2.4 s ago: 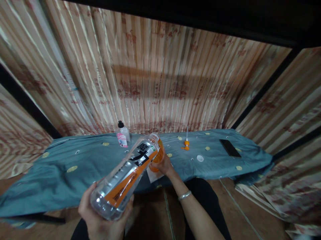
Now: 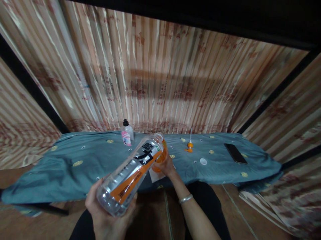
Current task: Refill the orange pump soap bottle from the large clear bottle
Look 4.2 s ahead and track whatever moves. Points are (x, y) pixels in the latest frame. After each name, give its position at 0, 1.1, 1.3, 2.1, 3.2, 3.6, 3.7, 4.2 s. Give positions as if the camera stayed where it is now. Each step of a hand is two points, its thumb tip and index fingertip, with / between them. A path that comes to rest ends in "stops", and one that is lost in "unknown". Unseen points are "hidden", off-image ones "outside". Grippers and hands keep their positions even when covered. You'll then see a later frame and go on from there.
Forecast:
left hand: (134, 189)/(99, 180) (134, 191)/(102, 180) (136, 189)/(104, 179) (134, 191)/(103, 180) (137, 191)/(101, 184) (136, 192)/(105, 183) (135, 191)/(103, 183) (138, 194)/(103, 186)

